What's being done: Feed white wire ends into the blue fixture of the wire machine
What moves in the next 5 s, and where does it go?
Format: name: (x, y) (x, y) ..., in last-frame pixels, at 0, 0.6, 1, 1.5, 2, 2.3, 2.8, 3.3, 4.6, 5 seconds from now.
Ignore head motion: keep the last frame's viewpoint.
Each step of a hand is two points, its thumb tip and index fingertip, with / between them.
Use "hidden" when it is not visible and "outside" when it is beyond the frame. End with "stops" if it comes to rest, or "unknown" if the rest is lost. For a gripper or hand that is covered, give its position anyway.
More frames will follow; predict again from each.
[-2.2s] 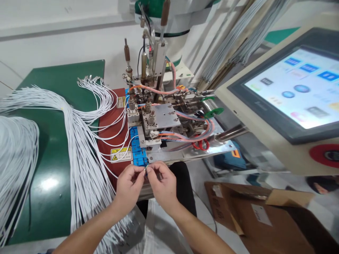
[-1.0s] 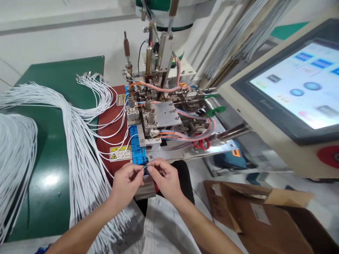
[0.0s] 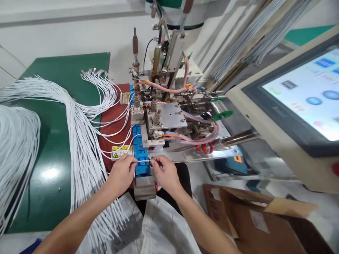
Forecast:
white wire: (141, 162) (141, 162) (140, 162) (140, 162) (136, 153) (119, 165) stops
white wire: hidden hidden hidden hidden hidden (106, 174) (151, 172) (112, 167) (110, 174) (111, 164)
left hand: (133, 163)/(138, 163) (133, 164)/(138, 165) (133, 163)/(138, 164) (132, 164)/(138, 165) (131, 169)/(137, 162) (117, 199)/(117, 206) (144, 176)/(149, 170) (148, 172)/(152, 171) (147, 176)/(149, 179) (146, 170)/(146, 168)
right hand: (154, 161)/(152, 164) (154, 158)/(152, 164) (154, 155)/(154, 165) (152, 155)/(155, 166) (165, 152)/(161, 160) (170, 155)/(167, 165) (164, 171)/(160, 172) (156, 171)/(154, 173) (152, 172)/(152, 178) (152, 167)/(149, 170)

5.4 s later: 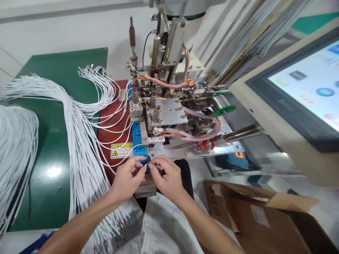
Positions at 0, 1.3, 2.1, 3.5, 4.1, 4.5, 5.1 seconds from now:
white wire: (110, 167) (141, 159) (120, 160) stops
white wire: hidden hidden (140, 189) (112, 173) (112, 176) (109, 170) (112, 165)
left hand: (145, 167)/(145, 158) (135, 162)/(140, 162) (133, 186)/(130, 191) (147, 170)/(151, 169) (144, 169)/(149, 171) (143, 174)/(146, 180) (144, 170)/(147, 160)
right hand: (152, 164)/(150, 168) (152, 153)/(154, 162) (168, 159)/(162, 168) (154, 167)/(152, 171) (151, 167)/(149, 170) (151, 169)/(150, 176) (150, 164)/(150, 168)

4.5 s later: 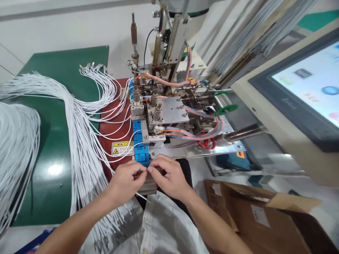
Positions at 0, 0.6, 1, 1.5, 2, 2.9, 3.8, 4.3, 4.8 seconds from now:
white wire: (110, 168) (113, 163) (144, 163) (142, 158) (142, 157) (120, 155) stops
white wire: (142, 197) (142, 197) (142, 197) (142, 197) (142, 197) (149, 168) (117, 161) (109, 168) (113, 162)
left hand: (144, 172)/(147, 178) (145, 168)/(148, 159) (142, 165)/(144, 158) (136, 159)/(140, 160) (136, 159)/(140, 160) (147, 170)/(150, 165) (148, 166)/(150, 168) (147, 173)/(150, 177) (147, 166)/(148, 163)
right hand: (152, 167)/(151, 174) (151, 162)/(150, 166) (155, 160)/(153, 164) (154, 157)/(154, 161) (153, 152)/(153, 162) (165, 164)/(161, 166) (155, 163)/(153, 168) (153, 169)/(155, 175) (154, 162)/(152, 165)

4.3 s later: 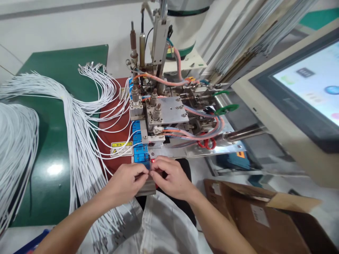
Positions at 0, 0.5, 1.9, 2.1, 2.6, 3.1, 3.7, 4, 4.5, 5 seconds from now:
white wire: (107, 169) (112, 163) (142, 158) (142, 157) (142, 158) (119, 161) stops
white wire: hidden hidden hidden hidden hidden (105, 169) (116, 160) (115, 159) stops
left hand: (146, 173)/(149, 178) (146, 167)/(147, 163) (137, 159)/(139, 161) (136, 159)/(139, 161) (136, 160)/(140, 160) (118, 197)/(115, 205) (149, 172)/(152, 167) (149, 167)/(152, 167) (147, 164)/(151, 166) (145, 165)/(148, 165)
right hand: (153, 169)/(154, 175) (153, 163)/(151, 165) (151, 157)/(152, 162) (152, 155)/(153, 161) (153, 152)/(154, 161) (168, 151)/(165, 161) (157, 167)/(155, 170) (158, 163)/(156, 162) (155, 163)/(152, 165) (152, 163)/(151, 167)

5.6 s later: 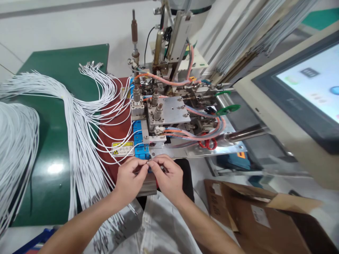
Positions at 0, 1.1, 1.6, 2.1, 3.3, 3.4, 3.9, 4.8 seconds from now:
white wire: (115, 159) (110, 160) (145, 160) (143, 158) (120, 157) stops
white wire: hidden hidden hidden hidden (138, 192) (145, 174) (112, 162) (112, 162)
left hand: (146, 165)/(149, 167) (145, 164)/(147, 161) (142, 163)/(145, 160) (137, 159)/(141, 160) (129, 187)/(129, 191) (135, 176)/(137, 177) (150, 167)/(155, 168) (149, 165)/(151, 166)
right hand: (152, 161)/(151, 166) (151, 161)/(150, 164) (155, 158)/(154, 162) (154, 157)/(154, 161) (170, 151)/(166, 162) (171, 156)/(162, 164) (161, 163)/(155, 165) (155, 163)/(152, 166)

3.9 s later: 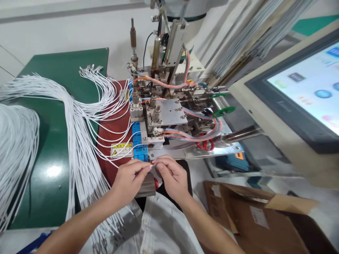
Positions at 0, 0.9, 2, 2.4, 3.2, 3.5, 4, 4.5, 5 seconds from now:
white wire: (112, 163) (112, 163) (111, 165) (112, 163) (142, 159) (142, 160) (142, 159) (117, 159) (117, 159)
left hand: (149, 167)/(154, 168) (148, 166)/(150, 167) (147, 174)/(149, 178) (145, 167)/(146, 168) (136, 160)/(140, 160) (134, 160)/(139, 162) (135, 161)/(139, 163) (122, 202)/(124, 203) (139, 178)/(144, 180)
right hand: (159, 164)/(153, 165) (154, 164)/(151, 166) (152, 170)/(151, 174) (152, 165)/(150, 168) (154, 159)/(152, 162) (154, 158)/(153, 162) (152, 154)/(153, 163) (170, 150)/(166, 160) (170, 163)/(157, 168)

